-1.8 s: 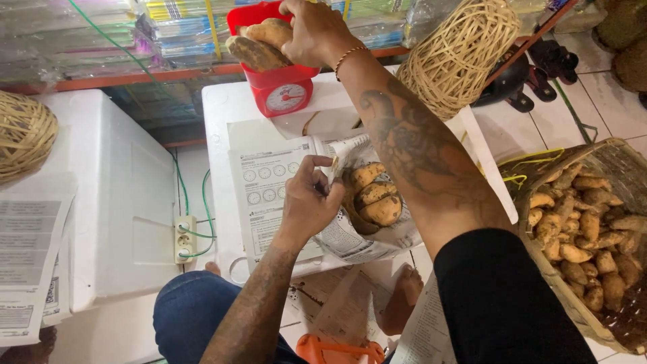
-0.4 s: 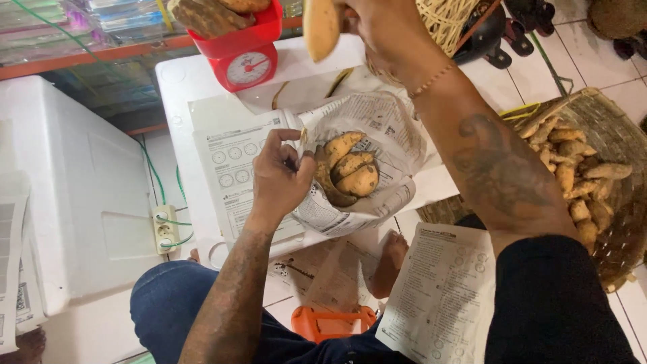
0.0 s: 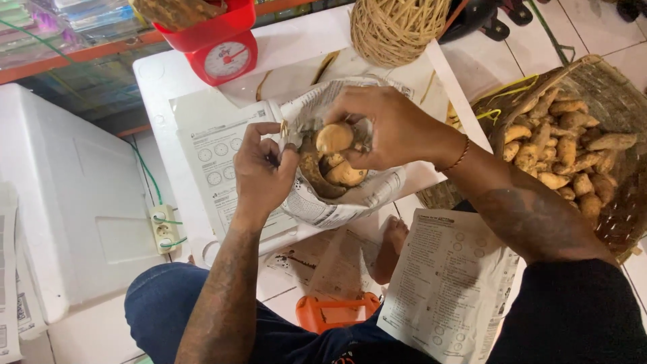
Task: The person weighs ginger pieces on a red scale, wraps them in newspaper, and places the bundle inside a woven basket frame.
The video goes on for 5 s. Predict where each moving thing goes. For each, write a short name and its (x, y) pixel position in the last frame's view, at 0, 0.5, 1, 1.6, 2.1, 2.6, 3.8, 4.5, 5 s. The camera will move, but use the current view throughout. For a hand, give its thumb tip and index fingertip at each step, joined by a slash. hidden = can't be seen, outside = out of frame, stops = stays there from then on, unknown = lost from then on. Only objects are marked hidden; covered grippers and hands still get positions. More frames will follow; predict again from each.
long smooth tan tuber (ginger piece): (335, 138) (321, 152) (324, 149) (321, 151) (322, 151) (314, 147) (318, 160) stops
right hand: (343, 151)/(327, 125) (345, 160)/(326, 170) (324, 178)/(332, 142) (328, 175)/(336, 137) (327, 172)/(329, 138) (313, 175)/(319, 144) (245, 11)/(245, 5) (216, 15)/outside outside

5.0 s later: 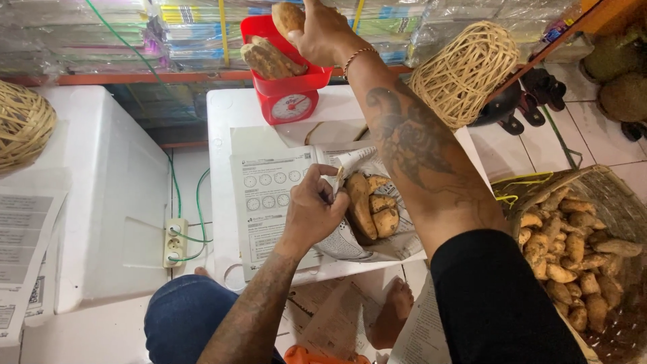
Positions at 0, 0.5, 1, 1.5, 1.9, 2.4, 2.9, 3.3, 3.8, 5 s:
plump brown tuber (ginger piece): (288, 19) (354, 89) (400, 177) (377, 185) stops
rough mottled tuber (ginger piece): (266, 61) (266, 61) (266, 61) (266, 61) (266, 61) (266, 61) (262, 47) (283, 35) (344, 63) (353, 218)
right hand: (290, 35)/(294, 4) (374, 82)/(376, 86) (393, 195)/(400, 162) (372, 199)/(380, 165) (379, 188)/(383, 169) (288, 71)/(302, 70) (251, 64)/(268, 51) (277, 30)/(280, 25) (355, 32)/(362, 61) (359, 220)/(355, 192)

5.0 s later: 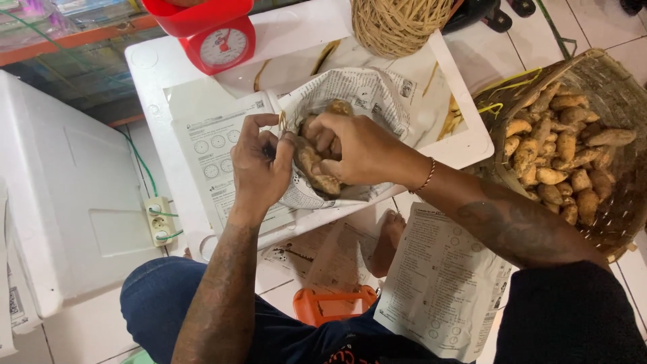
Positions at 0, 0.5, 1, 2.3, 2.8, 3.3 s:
right hand: (318, 168)/(310, 137) (329, 172)/(327, 155) (349, 174)/(342, 165) outside outside outside

